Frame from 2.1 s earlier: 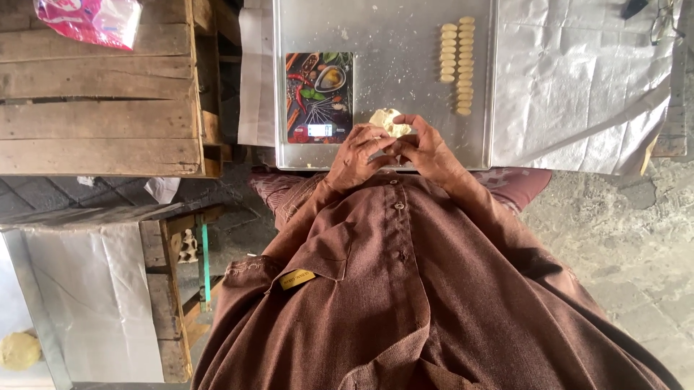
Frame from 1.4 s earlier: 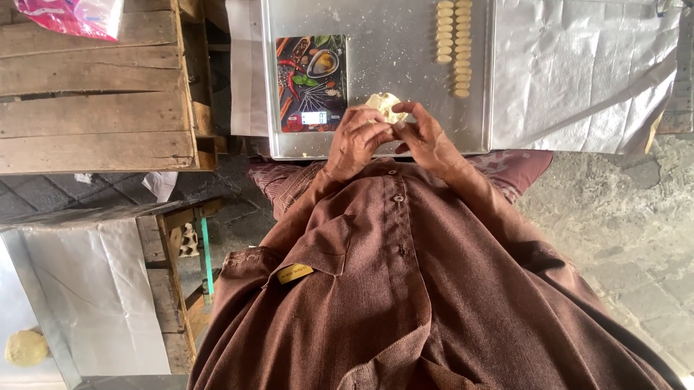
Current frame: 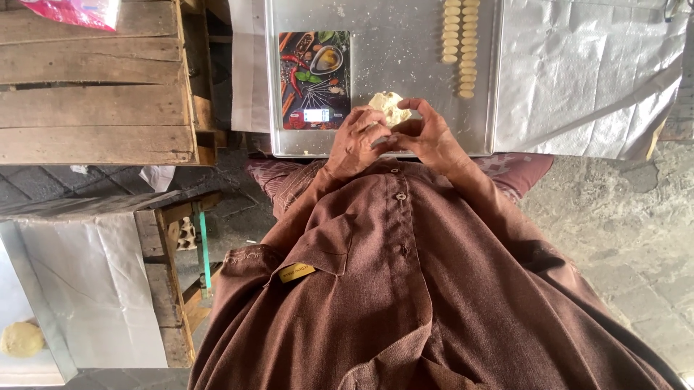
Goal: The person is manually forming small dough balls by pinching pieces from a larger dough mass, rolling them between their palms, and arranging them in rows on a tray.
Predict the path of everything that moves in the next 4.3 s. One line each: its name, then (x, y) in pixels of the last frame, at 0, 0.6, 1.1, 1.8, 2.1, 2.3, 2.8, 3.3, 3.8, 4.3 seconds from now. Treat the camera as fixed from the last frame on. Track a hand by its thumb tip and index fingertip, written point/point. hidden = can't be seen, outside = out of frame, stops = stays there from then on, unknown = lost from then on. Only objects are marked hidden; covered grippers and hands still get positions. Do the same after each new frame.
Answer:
right hand: (386, 138)/(395, 106) (392, 137)/(400, 106) (392, 125)/(395, 106) (386, 137)/(397, 107) (391, 125)/(394, 105) (390, 125)/(396, 110) (394, 122)/(393, 107) stops

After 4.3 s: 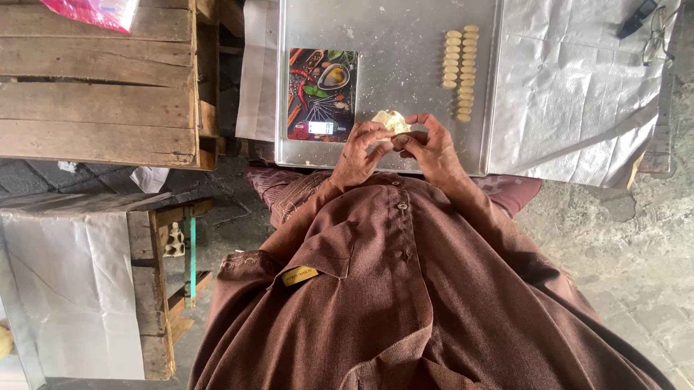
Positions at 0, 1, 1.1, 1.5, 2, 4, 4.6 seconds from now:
small dough piece: (394, 140) (397, 140) (398, 139) (408, 129) (409, 131) hidden hidden
left hand: (391, 144)/(393, 137) (393, 140)/(394, 151) (395, 136)/(398, 146) (405, 129)/(407, 132) (412, 134)/(405, 125) (357, 87)/(390, 38) (362, 113)/(401, 65)
right hand: (398, 136)/(406, 121) (398, 142)/(401, 138) (398, 139)/(401, 132) (412, 122)/(409, 125) (408, 131)/(405, 126) (355, 179)/(362, 110) (383, 168)/(379, 93)

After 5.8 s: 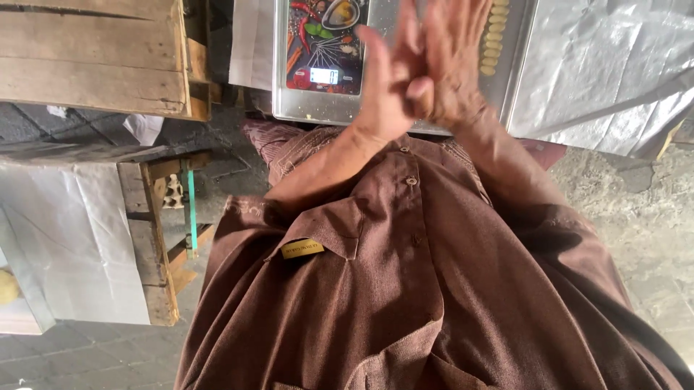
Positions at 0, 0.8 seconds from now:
left hand: (360, 34)/outside (361, 148)/(379, 29)
right hand: (414, 88)/outside (371, 147)/(361, 64)

